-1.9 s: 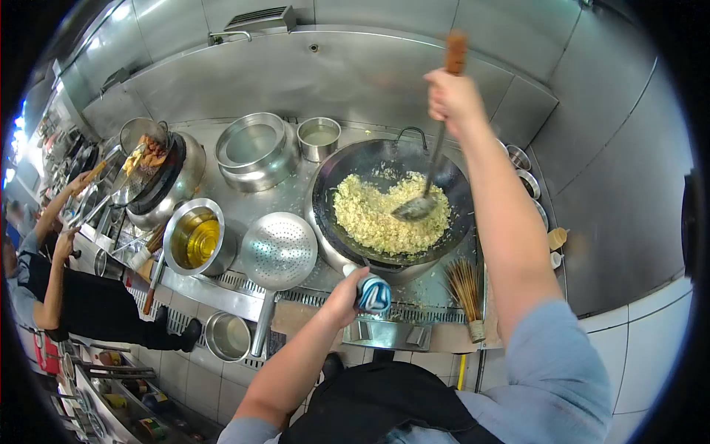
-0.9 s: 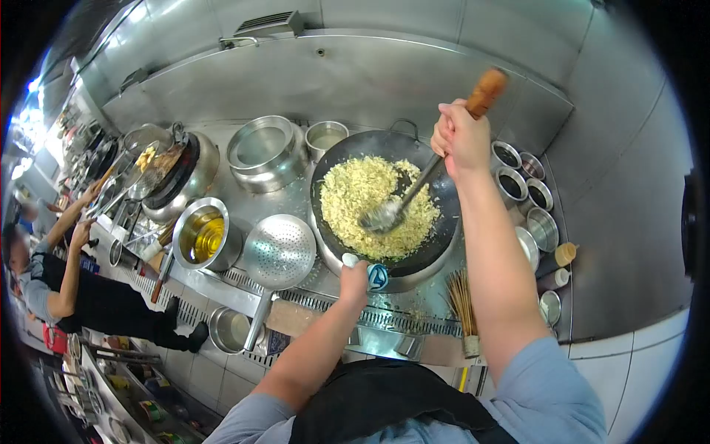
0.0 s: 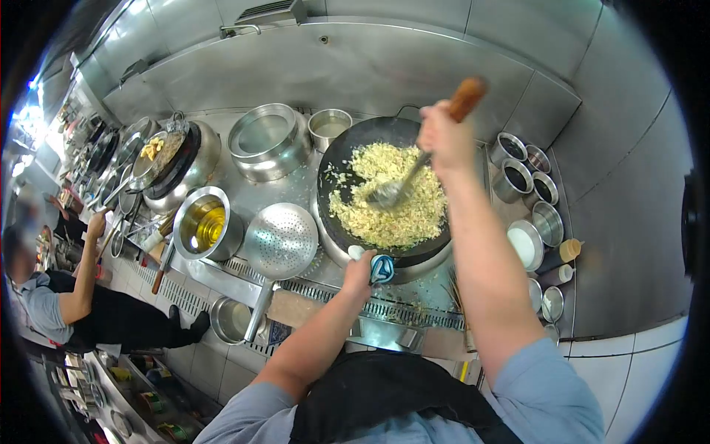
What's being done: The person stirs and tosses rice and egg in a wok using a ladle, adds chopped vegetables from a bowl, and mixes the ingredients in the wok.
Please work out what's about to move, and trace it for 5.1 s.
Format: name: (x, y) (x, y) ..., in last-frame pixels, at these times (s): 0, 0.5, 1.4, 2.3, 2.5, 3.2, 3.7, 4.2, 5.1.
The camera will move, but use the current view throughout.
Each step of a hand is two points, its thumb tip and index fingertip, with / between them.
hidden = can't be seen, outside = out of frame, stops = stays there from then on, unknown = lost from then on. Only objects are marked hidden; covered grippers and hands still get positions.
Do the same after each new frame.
black wok: (388, 191) (385, 188) (371, 224) (367, 252) (362, 239) (362, 198) (362, 198) (362, 198) (379, 190)
metal ladle with wooden handle: (424, 159) (454, 184) (409, 191) (425, 177) (406, 206) (395, 191) (398, 158) (395, 198) (453, 142)
blue and white towel: (379, 268) (373, 266) (363, 297) (342, 339) (358, 293) (350, 313) (337, 327) (341, 302) (379, 269)
left hand: (369, 251)/(370, 254) (371, 249)/(377, 255) (355, 282)/(362, 283) (347, 313)/(351, 314) (350, 286)/(357, 289) (361, 288)/(364, 300) (343, 306)/(347, 309) (339, 278)/(352, 286) (369, 250)/(370, 250)
right hand: (423, 114)/(438, 128) (467, 134)/(472, 148) (409, 144)/(416, 159) (445, 85)/(453, 104) (415, 101)/(424, 118) (433, 123)/(438, 144) (399, 98)/(408, 110) (407, 148)/(418, 164) (480, 94)/(485, 109)

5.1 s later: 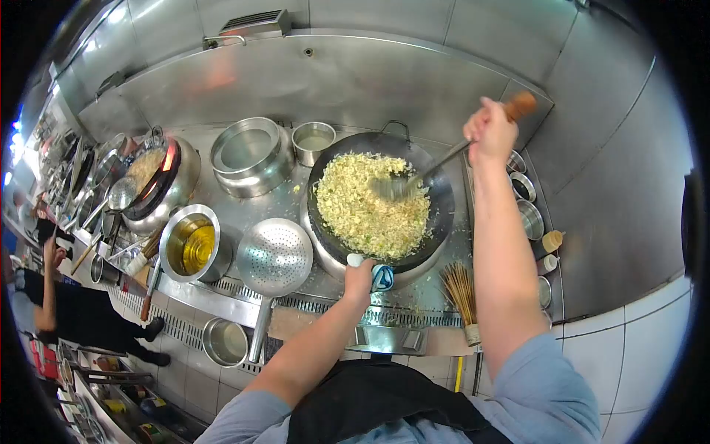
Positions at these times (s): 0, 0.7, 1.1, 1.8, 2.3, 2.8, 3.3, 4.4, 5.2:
black wok: (380, 201) (387, 230) (391, 250) (382, 269) (386, 226) (367, 210) (367, 210) (387, 207) (388, 208)
metal ladle with wooden handle: (453, 153) (416, 184) (450, 196) (458, 172) (488, 138) (429, 182) (396, 179) (438, 182) (439, 165)
blue and white towel: (379, 276) (393, 300) (373, 308) (367, 344) (370, 293) (366, 338) (365, 336) (384, 279) (383, 277)
left hand: (369, 260)/(369, 259) (377, 291)/(384, 291) (365, 288)/(371, 287) (361, 311)/(366, 308) (362, 277)/(369, 280) (372, 314)/(373, 320) (370, 313)/(371, 318) (380, 259)/(383, 265) (378, 257)/(384, 263)
right hand: (476, 109)/(480, 123) (430, 120)/(436, 130) (474, 139)/(485, 169) (491, 94)/(494, 119) (553, 40)/(558, 75) (437, 131)/(446, 145) (406, 131)/(414, 146) (472, 128)/(477, 144) (448, 103)/(454, 114)

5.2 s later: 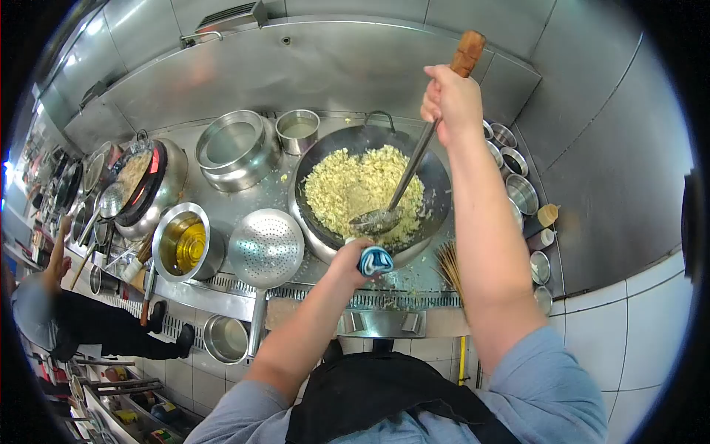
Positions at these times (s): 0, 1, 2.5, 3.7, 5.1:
black wok: (373, 190) (363, 221) (375, 183) stops
metal ladle with wooden handle: (423, 142) (409, 160) (409, 251) stops
blue and white towel: (375, 261) (355, 321) (383, 399) (413, 426) (336, 323)
left hand: (368, 241)/(375, 246) (350, 294)/(354, 292) (364, 389)/(371, 379) (408, 420)/(395, 408) (335, 300)/(345, 303)
right hand: (427, 76)/(434, 87) (428, 137)/(437, 157) (392, 398)/(394, 386) (426, 425)/(423, 415) (345, 301)/(343, 299)

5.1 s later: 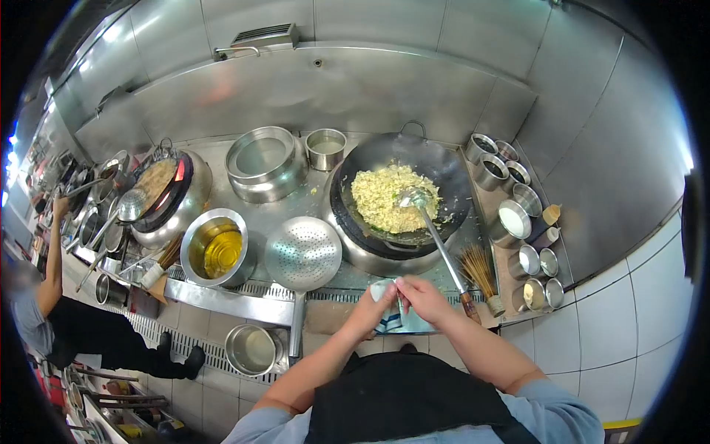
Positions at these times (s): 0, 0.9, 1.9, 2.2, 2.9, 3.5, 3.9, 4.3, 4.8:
black wok: (403, 190) (403, 190) (402, 212) (407, 230) (405, 192) (405, 192) (409, 190) (414, 220) (407, 197)
metal ladle with wooden handle: (440, 246) (467, 233) (465, 252) (457, 262) (524, 190) (451, 232) (457, 222) (484, 270) (468, 244)
blue and white towel: (390, 307) (402, 260) (413, 270) (406, 327) (397, 282) (398, 276) (412, 259) (432, 295) (413, 256)
left hand: (391, 284)/(395, 291) (393, 238)/(402, 248) (402, 259)/(410, 262) (398, 295)/(403, 296) (397, 250)/(402, 264) (386, 247)/(399, 261) (405, 238)/(413, 246) (417, 263)/(423, 260) (406, 247)/(412, 248)
right hand: (401, 283)/(397, 284) (495, 268)/(495, 250) (503, 274)/(496, 262) (500, 277)/(495, 267) (539, 231)/(528, 204) (459, 245)/(451, 233) (487, 264)/(482, 238) (533, 286)/(521, 264) (505, 276)/(502, 257)

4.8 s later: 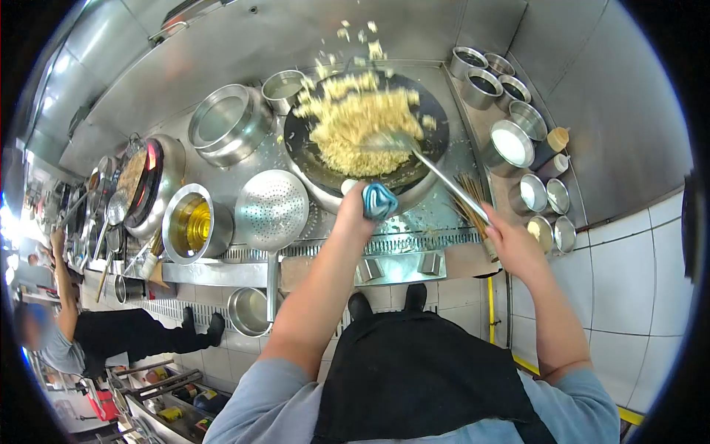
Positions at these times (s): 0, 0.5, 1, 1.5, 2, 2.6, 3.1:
black wok: (366, 131) (368, 145) (365, 167) (364, 141) (361, 129) (361, 129) (363, 150)
metal ladle with wooden handle: (446, 181) (429, 179) (432, 181) (436, 153) (411, 146) (446, 133) (463, 185)
blue and white towel: (377, 201) (380, 242) (368, 275) (372, 231) (375, 255) (377, 206) (391, 235)
left hand: (368, 191)/(375, 191) (369, 225)/(373, 223) (360, 242)/(366, 241) (360, 209)/(365, 213) (372, 225)/(379, 233) (354, 178)/(376, 191) (371, 205)/(379, 200)
right hand: (490, 227)/(486, 200) (469, 219)/(465, 199) (478, 212)/(473, 194) (479, 226)/(477, 195) (431, 174)/(430, 160) (489, 185)/(479, 156) (527, 226)/(512, 197)

